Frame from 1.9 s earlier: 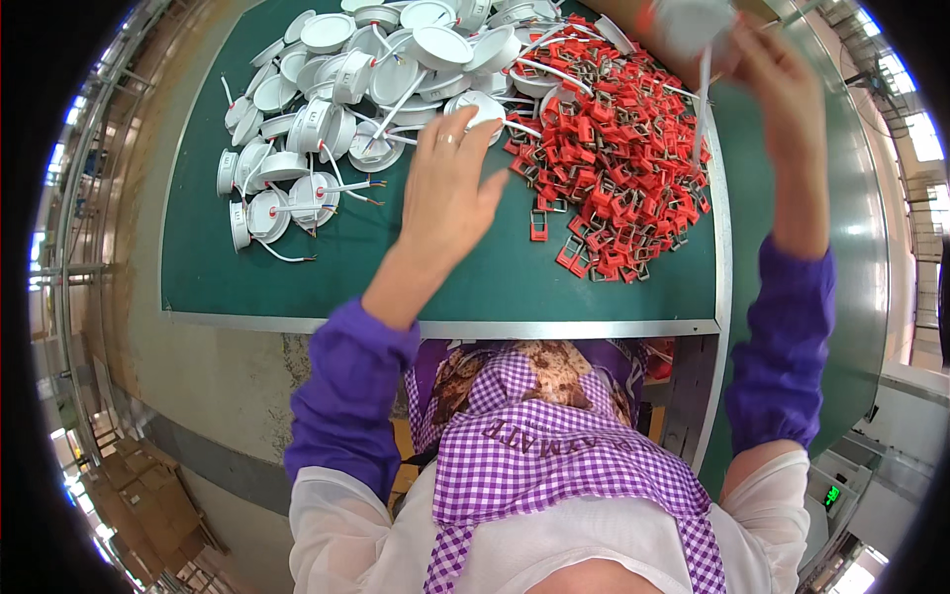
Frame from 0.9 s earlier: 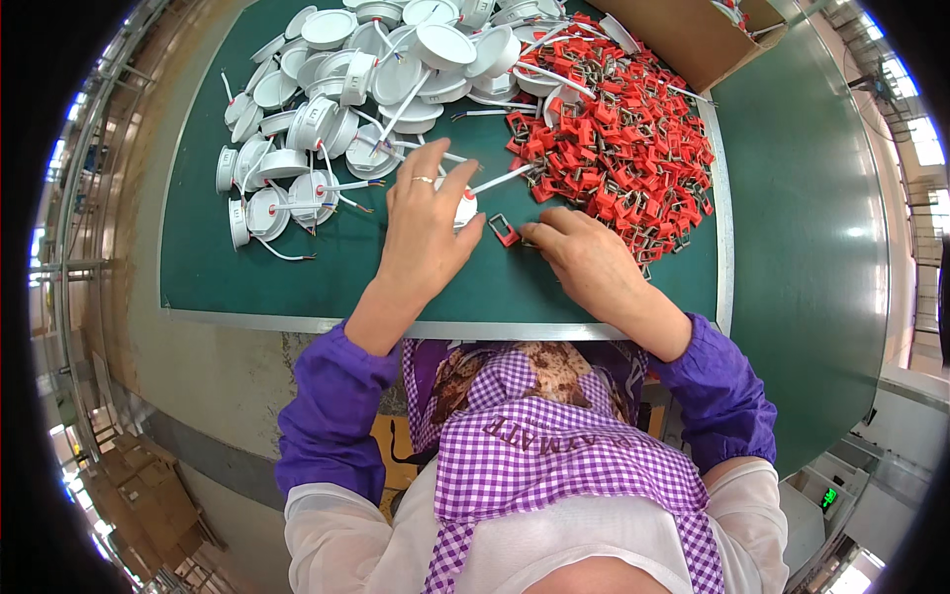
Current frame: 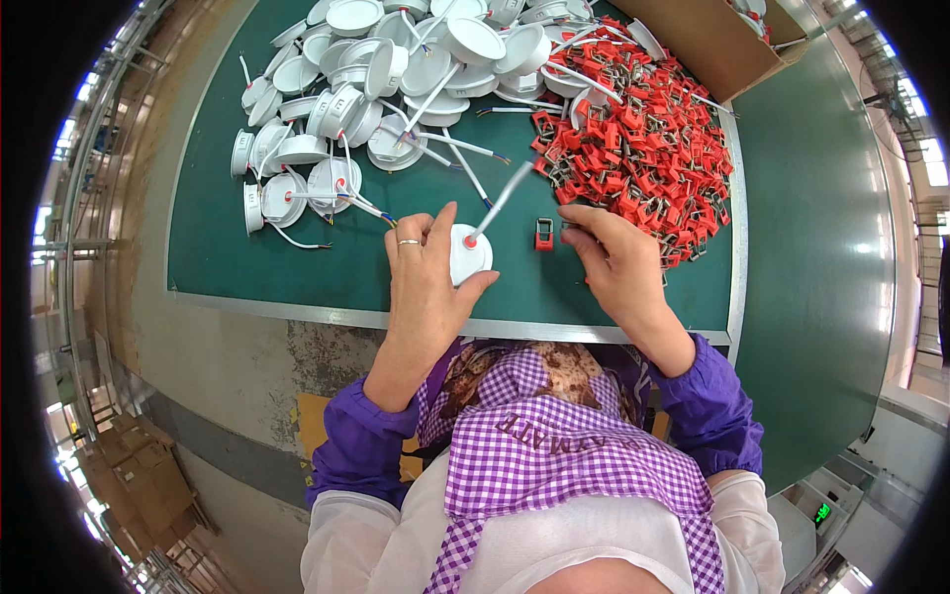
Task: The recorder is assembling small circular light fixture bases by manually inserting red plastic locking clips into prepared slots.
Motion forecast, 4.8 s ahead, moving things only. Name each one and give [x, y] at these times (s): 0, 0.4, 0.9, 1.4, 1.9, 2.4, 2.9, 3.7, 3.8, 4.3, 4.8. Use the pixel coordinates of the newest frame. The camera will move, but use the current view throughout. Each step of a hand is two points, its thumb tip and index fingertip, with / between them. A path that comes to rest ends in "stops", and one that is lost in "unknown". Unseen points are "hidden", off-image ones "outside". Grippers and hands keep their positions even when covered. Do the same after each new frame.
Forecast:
white round light fixture with cable: [465, 254] [472, 246] [491, 242] [495, 233] [500, 235] [504, 247] [505, 275] [454, 279] [438, 273] [465, 271] [504, 257]
red spring clip: hidden [563, 246] [556, 222] [533, 218] [541, 222] [541, 231] [544, 252] [494, 263] [495, 268] [503, 296] [497, 290]
left hand: [481, 275]/[454, 209] [481, 268]/[455, 213] [471, 234]/[467, 212] [504, 245]/[485, 213] [511, 255]/[492, 218] [522, 264]/[504, 228] [514, 292]/[502, 252] [471, 298]/[454, 253] [450, 296]/[430, 252] [458, 279]/[464, 238] [510, 263]/[503, 239]
right hand: [573, 236]/[569, 211] [571, 249]/[575, 244] [563, 227]/[565, 224] [544, 246]/[544, 229] [548, 248]/[548, 237] [545, 256]/[549, 246] [546, 280]/[559, 226] [535, 257]/[536, 218] [556, 220]/[552, 189] [555, 201]/[553, 183] [548, 237]/[552, 226]

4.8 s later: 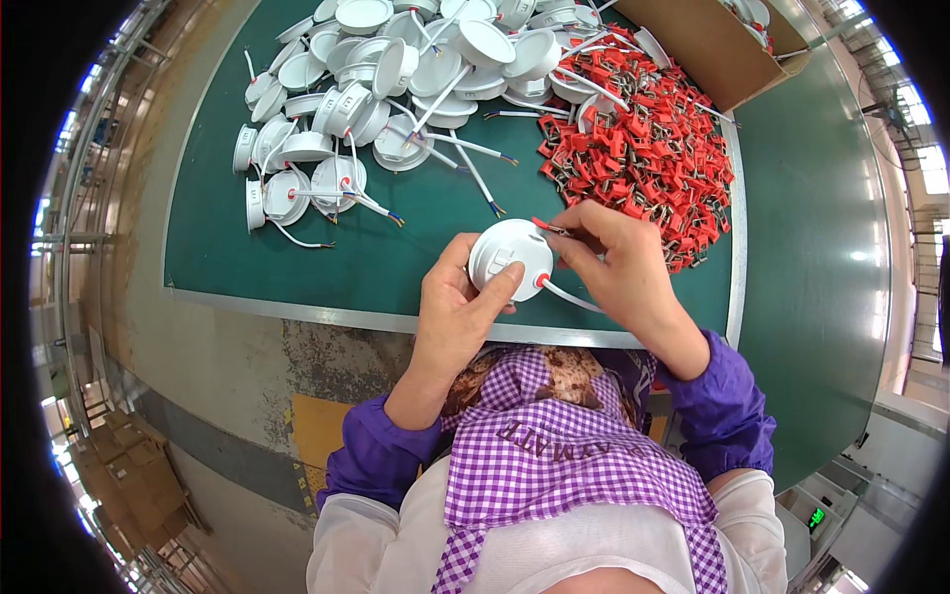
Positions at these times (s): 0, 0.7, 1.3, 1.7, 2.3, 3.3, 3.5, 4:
white round light fixture with cable: [511, 260] [527, 253] [533, 250] [541, 247] [569, 293] hidden hidden hidden
white round light fixture with cable: [401, 144] [401, 144] [401, 144] [401, 144] [401, 144] [427, 145] [502, 226] [510, 226]
red spring clip: [503, 293] [495, 284] hidden hidden [530, 310] hidden hidden hidden
red spring clip: [548, 227] [560, 233] [563, 229] [573, 223] [606, 275] hidden hidden hidden
left hand: [517, 266]/[510, 243] [541, 268]/[529, 235] [547, 262]/[533, 235] [551, 261]/[538, 231] [578, 311]/[575, 277] [463, 165]/[461, 158] [528, 167]/[519, 155] [511, 251]/[514, 184]
right hand: [555, 241]/[559, 230] [578, 264]/[573, 244] [580, 258]/[576, 240] [584, 259]/[581, 240] [596, 314]/[597, 246] [621, 220]/[623, 213] [587, 251]/[593, 241] [583, 256]/[584, 249]

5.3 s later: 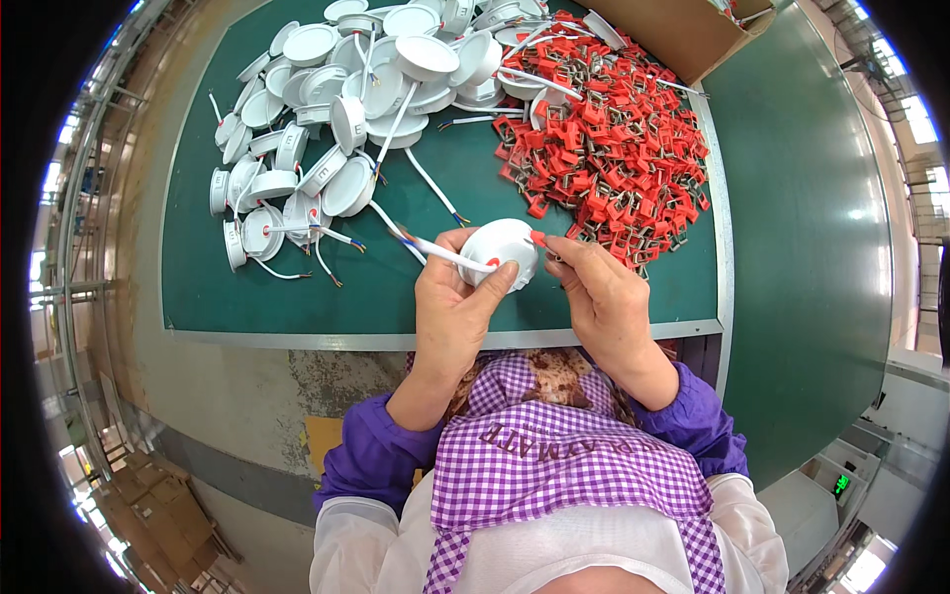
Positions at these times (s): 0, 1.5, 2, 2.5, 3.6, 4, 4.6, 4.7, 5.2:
white round light fixture with cable: [499, 255] [494, 271] [498, 284] [501, 330] [474, 306] [434, 279] [469, 278] [473, 275] [482, 278]
red spring clip: [543, 242] [527, 253] [528, 259] [534, 304] [514, 284] hidden hidden hidden [448, 309]
red spring clip: hidden hidden hidden hidden [553, 234] [595, 185] [512, 256] [512, 253] [521, 254]
left hand: [514, 263]/[493, 234] [514, 285]/[502, 255] [518, 289]/[506, 266] [516, 346]/[501, 306] [483, 315]/[471, 275] [435, 293]/[422, 247] [488, 283]/[469, 255] [492, 282]/[474, 256] [502, 295]/[487, 261]
right hand: [552, 262]/[552, 241] [542, 280]/[536, 267] [540, 280]/[543, 272] [534, 342]/[535, 279] [569, 244]/[568, 230] [605, 191]/[607, 184] [533, 282]/[531, 264] stops

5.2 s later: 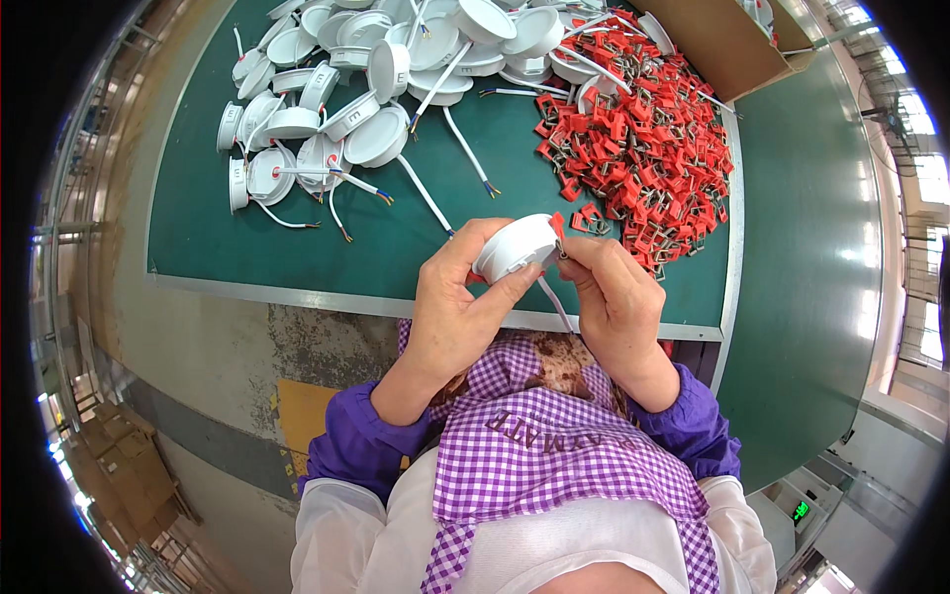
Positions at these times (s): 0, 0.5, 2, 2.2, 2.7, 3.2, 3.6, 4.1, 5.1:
white round light fixture with cable: [518, 248] [540, 267] hidden hidden hidden hidden hidden hidden hidden
white round light fixture with cable: [350, 114] [350, 114] [315, 76] [298, 69] [509, 215] [503, 204] [506, 206] [509, 224] [508, 261]
red spring clip: [473, 276] [498, 293] hidden hidden hidden hidden hidden hidden hidden
red spring clip: [558, 230] [579, 232] hidden hidden hidden hidden hidden hidden hidden
red spring clip: hidden hidden hidden hidden [571, 184] [547, 195] [549, 194] [546, 208] [545, 255]
left hand: [533, 270]/[522, 233] [555, 287]/[545, 252] [317, 99]/[307, 72] [294, 97]/[286, 61] [506, 226]/[500, 200] [511, 225]/[493, 190] [518, 230]/[502, 194] [519, 243]/[503, 211] [515, 269]/[506, 240]
right hand: [570, 263]/[568, 244] [576, 281]/[592, 207] [552, 280]/[547, 268] [553, 271]/[551, 259] [586, 193]/[585, 182] [559, 225]/[559, 211] [554, 222]/[555, 211] [547, 237]/[556, 225] [531, 267]/[530, 242]

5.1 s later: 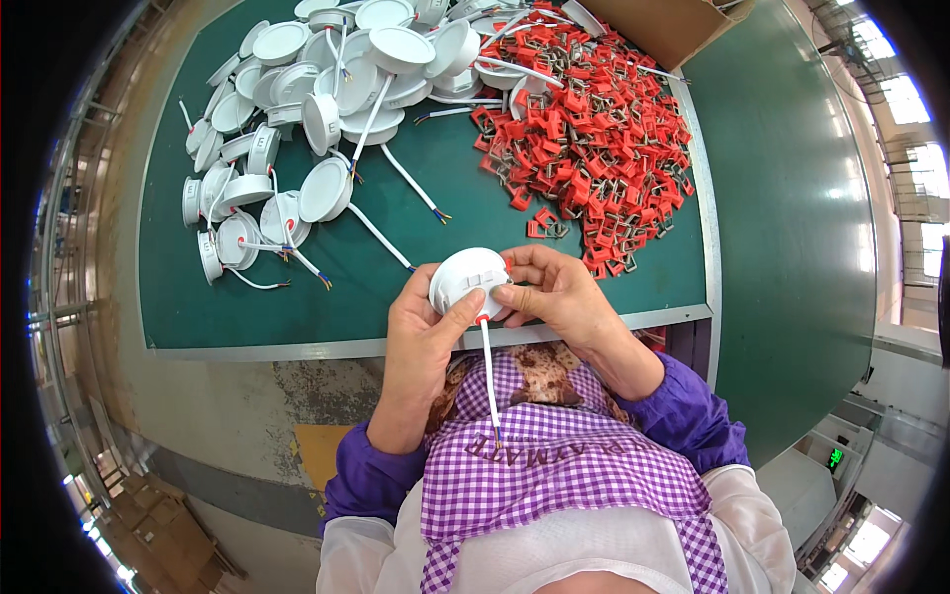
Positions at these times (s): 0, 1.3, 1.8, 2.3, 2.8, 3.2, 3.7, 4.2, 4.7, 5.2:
white round light fixture with cable: [471, 285] [474, 263] [477, 273] [467, 268] [471, 264] [510, 306] [462, 253] [462, 239] [469, 251] [469, 274]
red spring clip: [508, 272] [433, 249] [433, 275] [434, 303] [437, 298] hidden hidden hidden hidden hidden
red spring clip: hidden [522, 254] [525, 250] [500, 240] [503, 245] [501, 232] [494, 230] [491, 212] [501, 221] [508, 238]
left hand: [478, 293]/[466, 265] [477, 273]/[457, 231] [461, 275]/[454, 241] [488, 283]/[475, 260] [487, 286]/[469, 256] [519, 330]/[517, 298] [483, 267]/[466, 241] [478, 257]/[463, 229] [490, 274]/[481, 245] [491, 303]/[482, 254]
right hand: [494, 287]/[492, 261] [517, 266]/[522, 257] [526, 256]/[520, 252] [521, 266]/[520, 247] [520, 273]/[517, 256] [534, 254]/[529, 242] [514, 259]/[512, 241] [509, 242]/[505, 227] [512, 250]/[515, 218] [509, 276]/[496, 219]

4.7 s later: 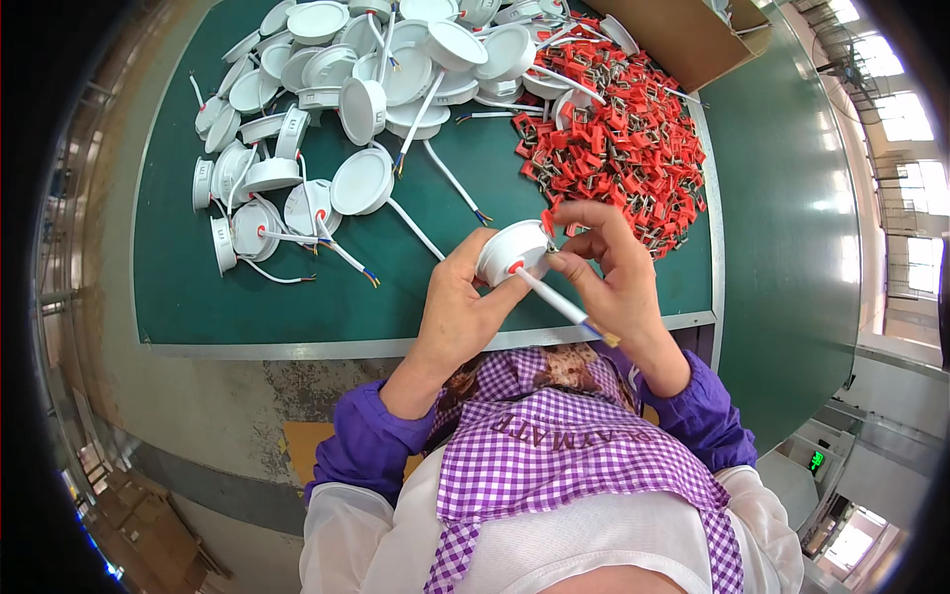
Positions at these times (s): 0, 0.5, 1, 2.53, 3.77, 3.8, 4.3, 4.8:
white round light fixture with cable: [514, 254] [521, 277] [726, 7] hidden hidden hidden hidden hidden
white round light fixture with cable: [362, 181] [362, 181] [362, 181] [492, 243] [520, 316] [519, 317] [489, 289] [474, 284]
red spring clip: [549, 227] [559, 245] hidden hidden hidden hidden hidden hidden
red spring clip: hidden hidden [582, 234] [527, 216] [553, 289] [552, 291] [523, 312] [515, 309]
left hand: [534, 277]/[525, 249] [543, 306]/[535, 258] [343, 225]/[337, 163] [509, 249]/[493, 234] [536, 328]/[530, 303] [536, 326]/[530, 303] [495, 309]/[484, 277] [457, 287]/[459, 253]
right hand: [557, 255]/[563, 225] [561, 280]/[547, 226] outside [548, 238]/[550, 218] [559, 317]/[555, 267] [559, 318]/[554, 269] [607, 175]/[607, 158] [565, 226]/[564, 219]

